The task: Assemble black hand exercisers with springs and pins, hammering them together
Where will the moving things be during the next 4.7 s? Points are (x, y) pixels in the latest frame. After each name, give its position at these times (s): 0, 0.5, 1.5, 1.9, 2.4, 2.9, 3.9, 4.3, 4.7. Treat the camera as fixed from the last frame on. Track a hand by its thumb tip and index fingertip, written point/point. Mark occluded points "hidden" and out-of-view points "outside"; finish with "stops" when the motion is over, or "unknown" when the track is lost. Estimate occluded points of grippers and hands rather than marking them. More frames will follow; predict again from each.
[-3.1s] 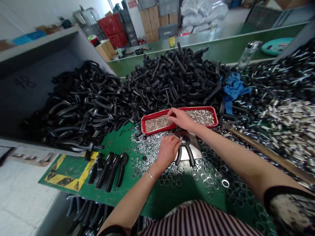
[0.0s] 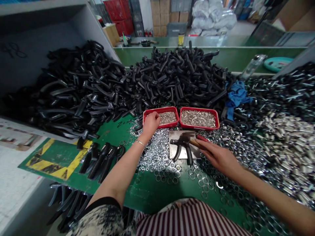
wooden-handled claw hammer: (213, 153) (228, 155) (221, 157) (221, 157) (231, 139) (216, 140) hidden hidden hidden
black hand exerciser: (182, 148) (182, 148) (185, 145) (185, 145) (186, 144) (185, 145) (174, 153) (79, 158) (82, 158)
left hand: (158, 117)/(160, 118) (168, 123)/(169, 121) (184, 131)/(184, 133) (186, 133)/(185, 134) (183, 145)/(186, 141) (184, 148)/(186, 143) (169, 158)/(164, 157) (71, 163)/(69, 168) (84, 166)/(86, 165)
right hand: (206, 151)/(199, 138) (215, 149)/(213, 141) (212, 149)/(208, 142) (212, 149)/(208, 141) (217, 139)/(212, 125) (206, 140)/(199, 129) unknown

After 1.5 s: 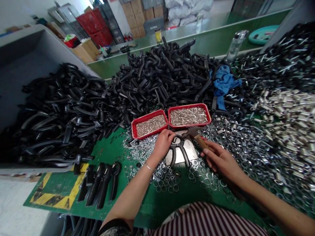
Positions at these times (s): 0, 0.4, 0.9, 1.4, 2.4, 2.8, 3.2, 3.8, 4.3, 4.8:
wooden-handled claw hammer: (214, 157) (214, 157) (217, 138) (204, 140) hidden hidden hidden hidden hidden hidden
black hand exerciser: (179, 148) (179, 148) (179, 148) (179, 149) (166, 162) (73, 188) (76, 187) hidden hidden hidden
bunch of black hand exercisers: (100, 183) (100, 183) (100, 183) (100, 183) (100, 183) (100, 183) (95, 185) (96, 186) (102, 195) (112, 199)
left hand: (174, 134)/(175, 136) (177, 136)/(176, 137) (176, 150)/(178, 145) (177, 153)/(179, 147) (161, 169)/(157, 168) (64, 197)/(64, 202) (79, 195)/(82, 193) (76, 187)/(96, 187) (106, 223)/(105, 197) (117, 215)/(120, 212)
right hand: (205, 149)/(201, 141) (204, 149)/(201, 140) (205, 139)/(197, 125) (196, 141)/(186, 131) unknown

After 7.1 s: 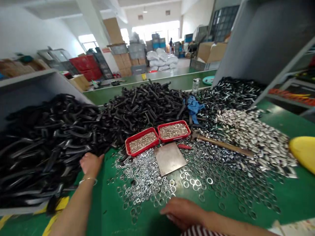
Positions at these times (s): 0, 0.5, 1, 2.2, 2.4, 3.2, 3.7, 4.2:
wooden-handled claw hammer: (221, 144) (221, 143) (220, 136) (214, 126) stops
black exerciser handle with socket: hidden hidden (123, 165) (144, 164) (136, 158) (154, 155) (162, 157) (166, 156)
silver metal spring: hidden hidden hidden hidden hidden (185, 139) (183, 141) (176, 149)
right hand: (170, 216)/(161, 215) (206, 139)/(199, 137) (204, 134)/(200, 135) (191, 136)/(189, 136) (189, 138)/(188, 138) (185, 135)/(185, 140) (181, 139)/(184, 142) (175, 149)/(176, 151)

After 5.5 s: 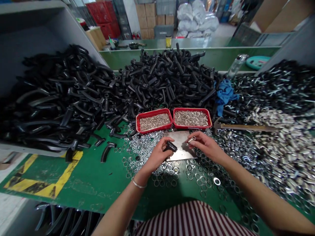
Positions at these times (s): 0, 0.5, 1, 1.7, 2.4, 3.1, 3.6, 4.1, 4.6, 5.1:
black exerciser handle with socket: (170, 146) (180, 147) (169, 150) (183, 144) (182, 147) (181, 147) (178, 148) (179, 140) (177, 144) (179, 143)
silver metal spring: (190, 140) (188, 141) (167, 134) (178, 137) (180, 142) (172, 132) (169, 133) (175, 131) (173, 134) (172, 134)
adjusting screw with black knob: hidden hidden hidden hidden hidden (237, 106) (185, 140) (185, 139) (182, 142) (182, 143)
left hand: (174, 152)/(175, 141) (185, 152)/(181, 143) (173, 138)/(173, 142) (183, 137)/(183, 138) (184, 141)/(184, 144) (180, 131)/(178, 135) (176, 131)/(178, 136) (181, 132)/(180, 135) (177, 134)/(178, 136) (177, 135)/(178, 137)
right hand: (191, 142)/(190, 138) (186, 143)/(185, 141) (199, 154)/(199, 154) (189, 140)/(186, 142) (195, 146)/(193, 146) (233, 111)/(233, 107) (187, 143)/(188, 140) (186, 140)/(186, 143) (182, 145)/(182, 150) (182, 145)/(183, 150)

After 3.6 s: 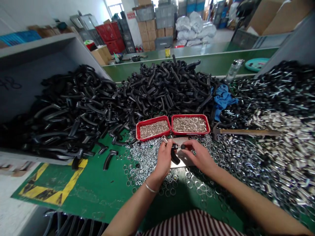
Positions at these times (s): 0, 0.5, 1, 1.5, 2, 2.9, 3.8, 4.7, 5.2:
wooden-handled claw hammer: (245, 132) (245, 132) (245, 132) (245, 132) (245, 132) (254, 135) (212, 162) (218, 166) (218, 166)
black exerciser handle with socket: (175, 155) (176, 147) (174, 152) (175, 150) (179, 158) (171, 153) (175, 152) (177, 155) (192, 155)
silver metal spring: (165, 140) (170, 139) (168, 142) (168, 142) (178, 147) (181, 148) hidden (190, 153) (208, 143)
left hand: (172, 139)/(175, 143) (176, 140)/(176, 142) (173, 142)/(174, 143) (172, 143)/(174, 144) (179, 148)/(179, 150) (178, 122)/(180, 122) (182, 154)/(176, 142) (173, 156)/(167, 138) (127, 129)/(133, 129)
right hand: (183, 150)/(183, 147) (181, 147)/(182, 151) (177, 152)/(178, 157) (177, 152)/(179, 157) (179, 158)/(178, 166) (246, 137)/(249, 136) (207, 163)/(205, 158) (189, 157)/(188, 152) (205, 147)/(204, 143)

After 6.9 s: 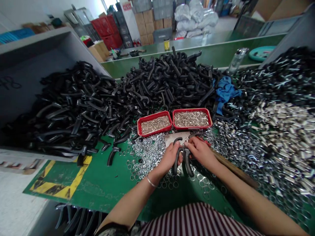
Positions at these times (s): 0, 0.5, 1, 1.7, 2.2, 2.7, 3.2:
black exerciser handle with socket: (188, 162) (189, 164) (187, 169) (182, 157) (182, 157) (182, 157) (181, 160)
black hooked exerciser handle: (176, 154) (179, 147) (181, 163) (173, 148) (173, 148) (178, 141) (179, 141)
left hand: (179, 141)/(183, 147) (185, 147)/(184, 148) (190, 175)/(182, 161) (180, 117)/(182, 119) (177, 116)/(178, 116) (179, 143)/(178, 146) (181, 148)/(181, 149)
right hand: (185, 143)/(189, 147) (188, 147)/(190, 151) (183, 160)/(183, 164) (186, 118)/(186, 119) (190, 113)/(190, 113) (183, 135)/(184, 138) (181, 136)/(184, 138)

